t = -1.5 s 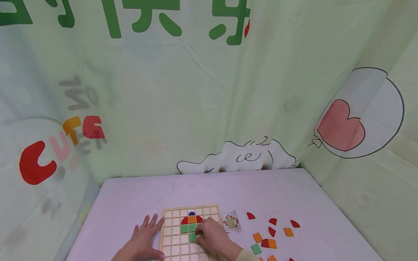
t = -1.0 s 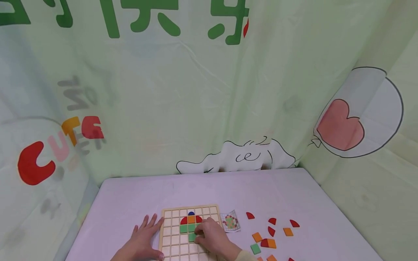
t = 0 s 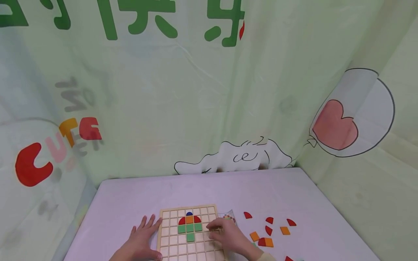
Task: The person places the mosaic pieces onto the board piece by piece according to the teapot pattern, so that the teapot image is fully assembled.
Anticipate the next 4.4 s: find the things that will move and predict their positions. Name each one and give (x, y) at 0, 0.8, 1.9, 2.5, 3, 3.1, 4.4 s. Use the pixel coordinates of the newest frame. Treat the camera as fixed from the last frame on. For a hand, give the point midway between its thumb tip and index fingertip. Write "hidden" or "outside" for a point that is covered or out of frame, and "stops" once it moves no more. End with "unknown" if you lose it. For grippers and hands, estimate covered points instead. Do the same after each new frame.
orange square tile: (269, 242) (269, 242) (269, 242) (269, 242) (269, 242) (269, 242) (257, 233)
right hand: (216, 231) (254, 230) (278, 240) (278, 242) (280, 242) (280, 242) (267, 233)

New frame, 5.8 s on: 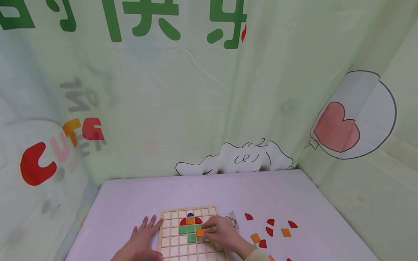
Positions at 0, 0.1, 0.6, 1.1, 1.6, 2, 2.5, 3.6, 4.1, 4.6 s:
orange square tile: (200, 233) (198, 233) (190, 237) (186, 238) stops
right hand: (210, 233) (208, 233) (201, 237) (197, 239) (195, 241) (194, 240) (194, 240) (196, 239) (212, 233) (239, 226)

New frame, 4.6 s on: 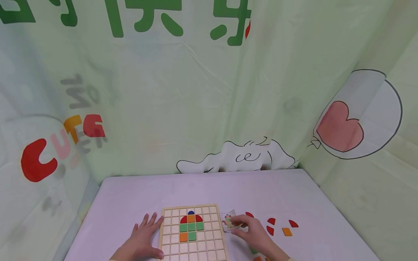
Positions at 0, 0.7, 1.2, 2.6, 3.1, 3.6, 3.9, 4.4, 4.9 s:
orange square tile: (256, 237) (256, 237) (256, 236) (256, 232) (255, 231) (242, 228) (235, 227) (224, 229) (213, 233)
right hand: (239, 225) (262, 227) (263, 233) (266, 232) (265, 231) (253, 228) (246, 226) (234, 228) (222, 232)

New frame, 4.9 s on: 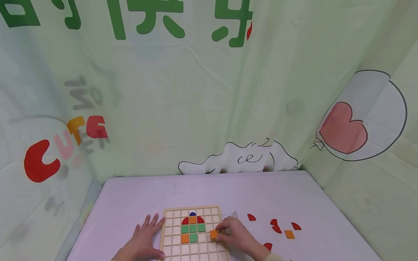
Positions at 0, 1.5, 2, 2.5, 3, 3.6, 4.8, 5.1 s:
orange square tile: (214, 235) (202, 237) stops
right hand: (224, 233) (212, 237) (213, 237) (213, 236) (214, 236) (231, 228) (289, 224) (296, 227)

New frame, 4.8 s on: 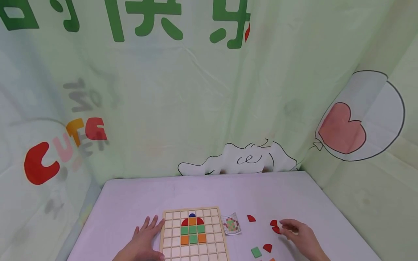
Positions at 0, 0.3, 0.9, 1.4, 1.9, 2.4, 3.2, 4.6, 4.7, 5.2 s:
green square tile: (256, 252) (256, 252) (256, 252) (256, 252) (256, 252) (256, 252) (256, 252) (256, 247) (255, 245) (241, 241)
right hand: (288, 225) (296, 227) (298, 233) (298, 236) (300, 238) (300, 239) (276, 241) (266, 246) (265, 244) (252, 240)

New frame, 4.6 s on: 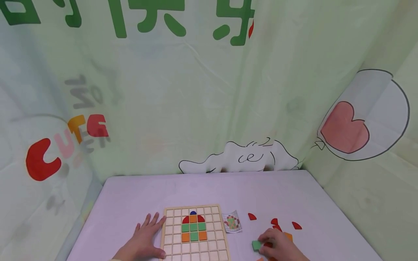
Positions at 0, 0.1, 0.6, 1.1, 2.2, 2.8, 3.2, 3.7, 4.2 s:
green square tile: (257, 245) (255, 243) (242, 239) (223, 240) (205, 246) stops
right hand: (266, 244) (265, 242) (253, 239) (233, 239) (215, 245) (214, 246) (214, 245) (214, 244) (232, 240)

